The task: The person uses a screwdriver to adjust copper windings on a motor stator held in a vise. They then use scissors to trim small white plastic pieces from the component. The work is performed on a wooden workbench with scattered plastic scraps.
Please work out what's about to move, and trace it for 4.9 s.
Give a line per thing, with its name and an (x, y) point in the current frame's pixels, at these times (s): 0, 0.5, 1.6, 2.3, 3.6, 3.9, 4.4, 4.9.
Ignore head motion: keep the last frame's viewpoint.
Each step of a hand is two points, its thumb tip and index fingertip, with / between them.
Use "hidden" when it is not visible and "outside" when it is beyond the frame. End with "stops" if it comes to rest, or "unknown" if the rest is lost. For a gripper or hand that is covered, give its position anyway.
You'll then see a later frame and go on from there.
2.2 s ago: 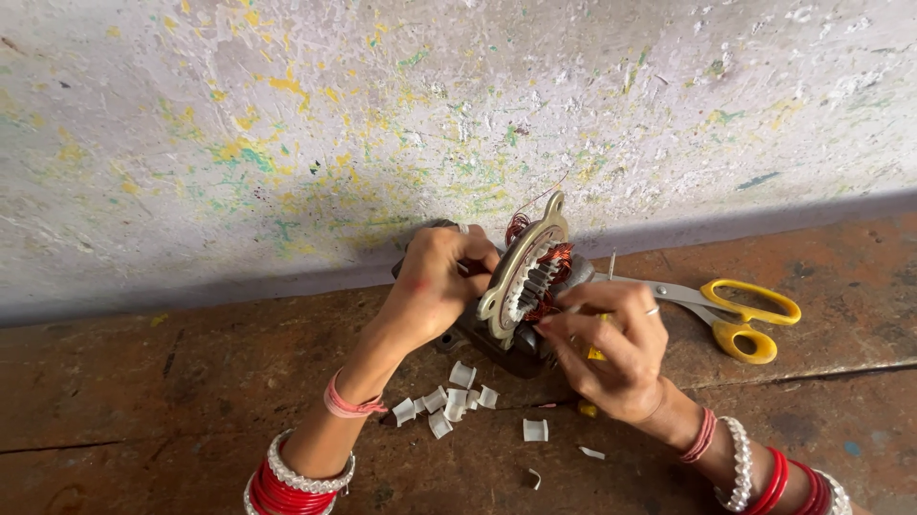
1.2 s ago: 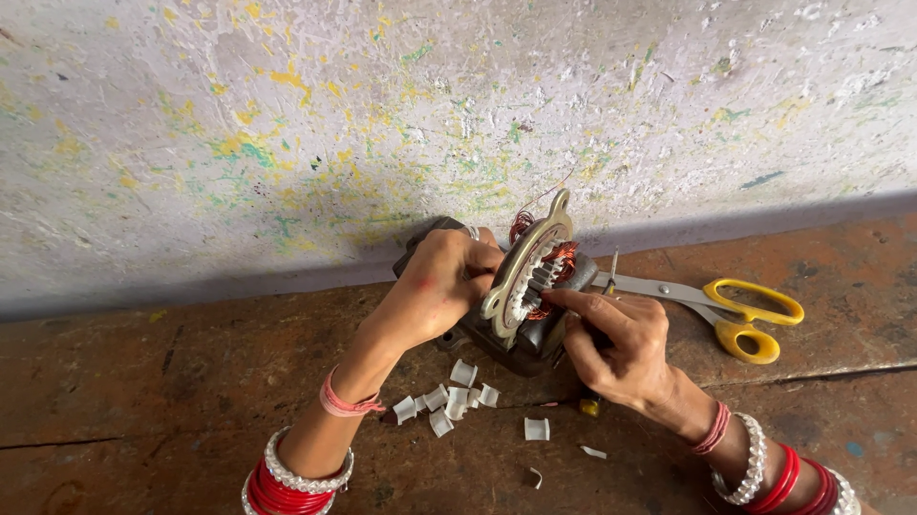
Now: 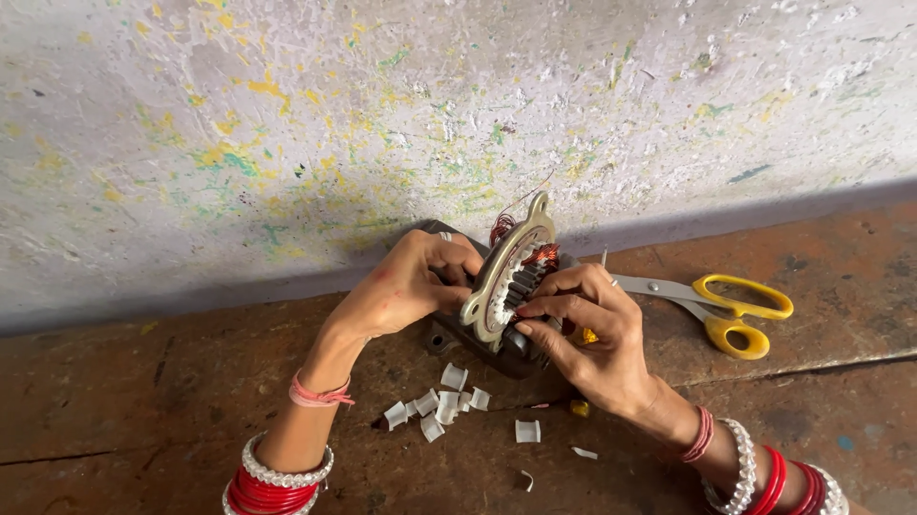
copper wire coil: (519, 316) (517, 317) (520, 312) (522, 312) (522, 312) (520, 314) (524, 304) (534, 304)
left hand: (480, 298)/(482, 289) (483, 301)/(496, 291) (494, 282)/(502, 281) (494, 286)/(491, 290) (489, 292)/(491, 286) (490, 291)/(492, 283) (485, 350)/(492, 302) (530, 314)/(501, 294)
right hand: (522, 330)/(525, 311) (520, 331)/(523, 312) (556, 321)/(527, 316) (574, 314)/(538, 299) (528, 326)/(531, 309) (526, 321)/(527, 309) (541, 332)/(526, 310) (572, 335)/(547, 311)

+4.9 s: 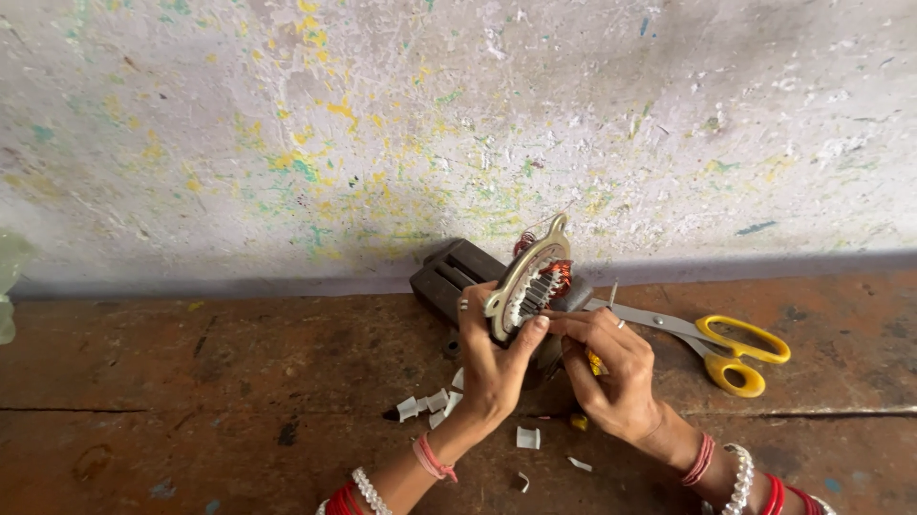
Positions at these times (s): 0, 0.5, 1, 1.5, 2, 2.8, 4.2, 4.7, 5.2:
left hand: (542, 320)/(518, 302) (543, 321)/(520, 300) (538, 324)/(516, 315) stops
right hand: (576, 345)/(557, 321) (573, 335)/(564, 311) (580, 336)/(570, 319) (580, 341)/(568, 323) (582, 338)/(562, 315) (570, 346)/(552, 312) (604, 424)/(586, 408) (576, 285)/(590, 298) (568, 292)/(578, 298)

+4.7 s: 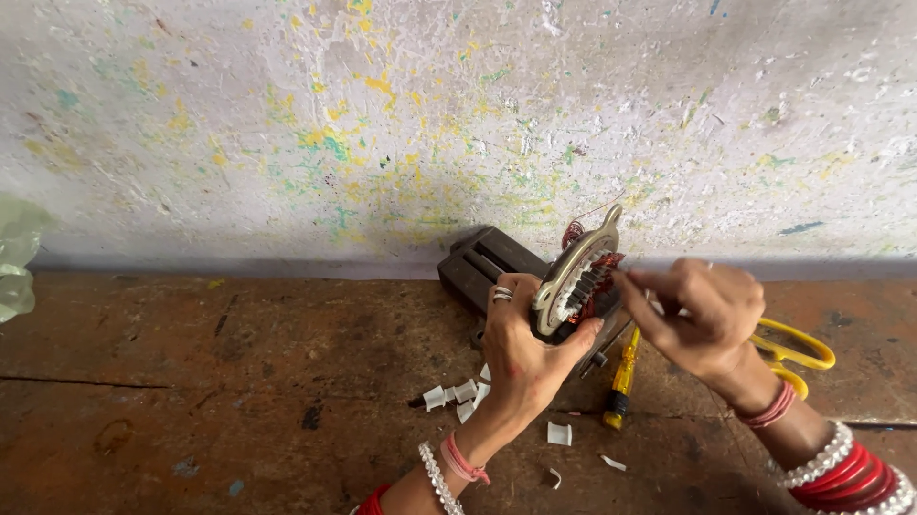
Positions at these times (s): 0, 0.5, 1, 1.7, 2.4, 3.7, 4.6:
left hand: (597, 322)/(557, 304) (597, 324)/(560, 309) (542, 330)/(555, 294) (569, 286)/(575, 285) (568, 275)/(569, 285) (541, 285)/(554, 270) (543, 283)/(542, 290)
right hand: (629, 277)/(642, 292) (615, 284)/(625, 291) (597, 280)/(613, 288) (627, 276)/(633, 274) (594, 323)/(595, 316) (600, 324)/(587, 316) (607, 336)/(589, 317)

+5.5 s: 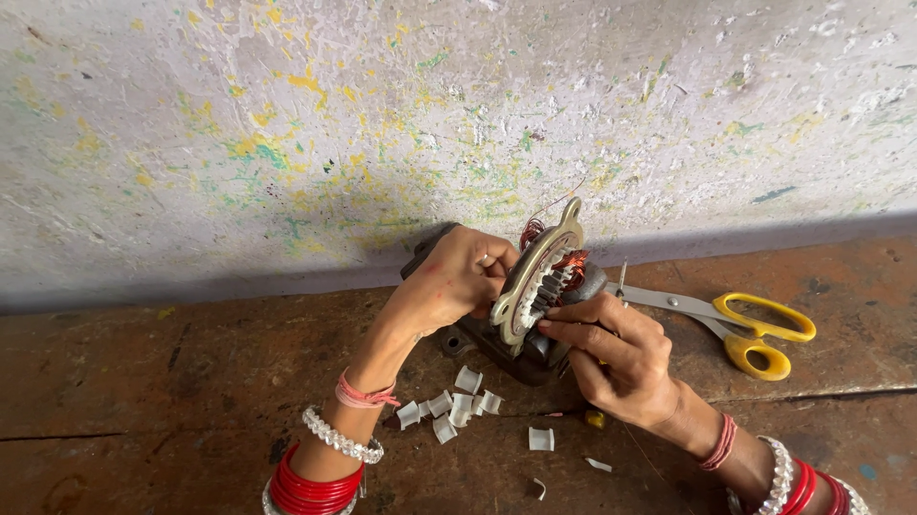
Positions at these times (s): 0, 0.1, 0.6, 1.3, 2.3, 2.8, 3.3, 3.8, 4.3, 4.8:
left hand: (511, 293)/(518, 292) (512, 293)/(518, 295) (505, 282)/(496, 298) (509, 284)/(501, 296) (507, 284)/(494, 296) (509, 280)/(512, 284) (516, 290)/(518, 291) (514, 293)/(525, 289) (521, 295)/(523, 289) (514, 311)/(518, 296)
right hand: (580, 339)/(547, 323) (578, 337)/(548, 322) (583, 332)/(556, 314) (602, 340)/(566, 301) (604, 334)/(587, 342) (559, 332)/(562, 317) (556, 337)/(557, 320) (556, 336)/(554, 322) (559, 335)/(551, 322) (565, 338)/(550, 323)

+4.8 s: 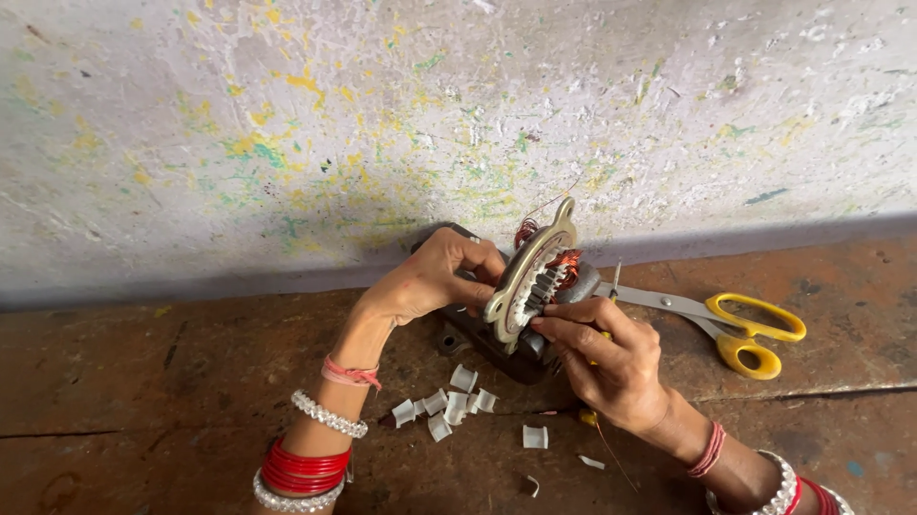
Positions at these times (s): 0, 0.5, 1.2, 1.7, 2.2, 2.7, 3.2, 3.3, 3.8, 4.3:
left hand: (506, 308)/(511, 294) (504, 310)/(514, 297) (504, 307)/(498, 298) (502, 312)/(495, 301) (500, 313)/(491, 303) (506, 333)/(527, 287) (546, 332)/(527, 305) (544, 326)/(523, 310) (538, 323)/(508, 320) (545, 324)/(509, 321)
right hand: (556, 335)/(541, 319) (556, 336)/(538, 319) (559, 327)/(534, 303) (554, 325)/(542, 315) (560, 328)/(539, 317) (578, 333)/(541, 320) (584, 328)/(563, 320) (581, 327)/(582, 320) (561, 340)/(565, 318) (607, 393)/(595, 361)

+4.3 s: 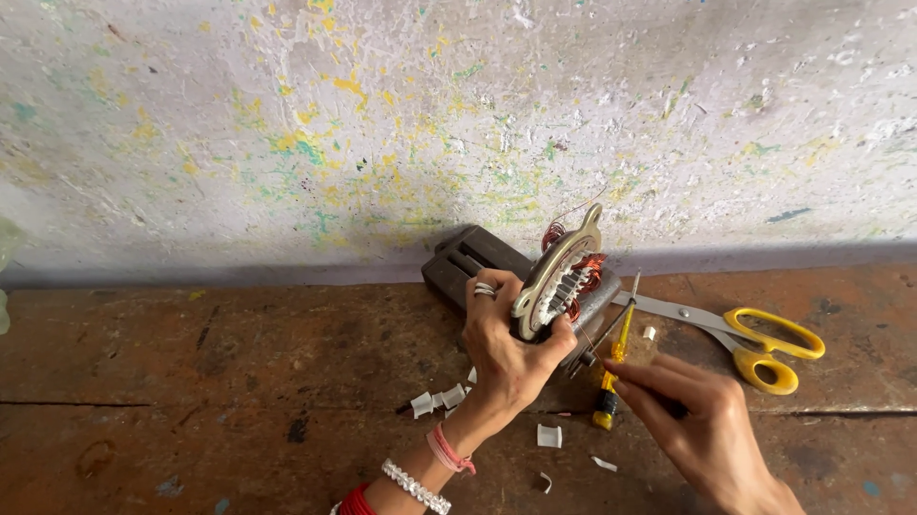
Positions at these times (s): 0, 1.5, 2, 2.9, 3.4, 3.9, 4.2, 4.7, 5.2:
left hand: (565, 322)/(530, 318) (563, 319)/(526, 311) (567, 324)/(537, 320) (510, 265)/(518, 263) (563, 291)/(564, 286) (556, 287)/(563, 285) (555, 282)/(559, 285) (546, 276)/(562, 272) (539, 265)/(543, 258)
right hand: (622, 390)/(611, 359) (575, 292)/(575, 284) (585, 293)/(579, 284) (605, 281)/(608, 287) (598, 270)/(616, 277) (580, 357)/(579, 337) (565, 371)/(569, 344) (578, 334)/(581, 334) (571, 340)/(575, 321)

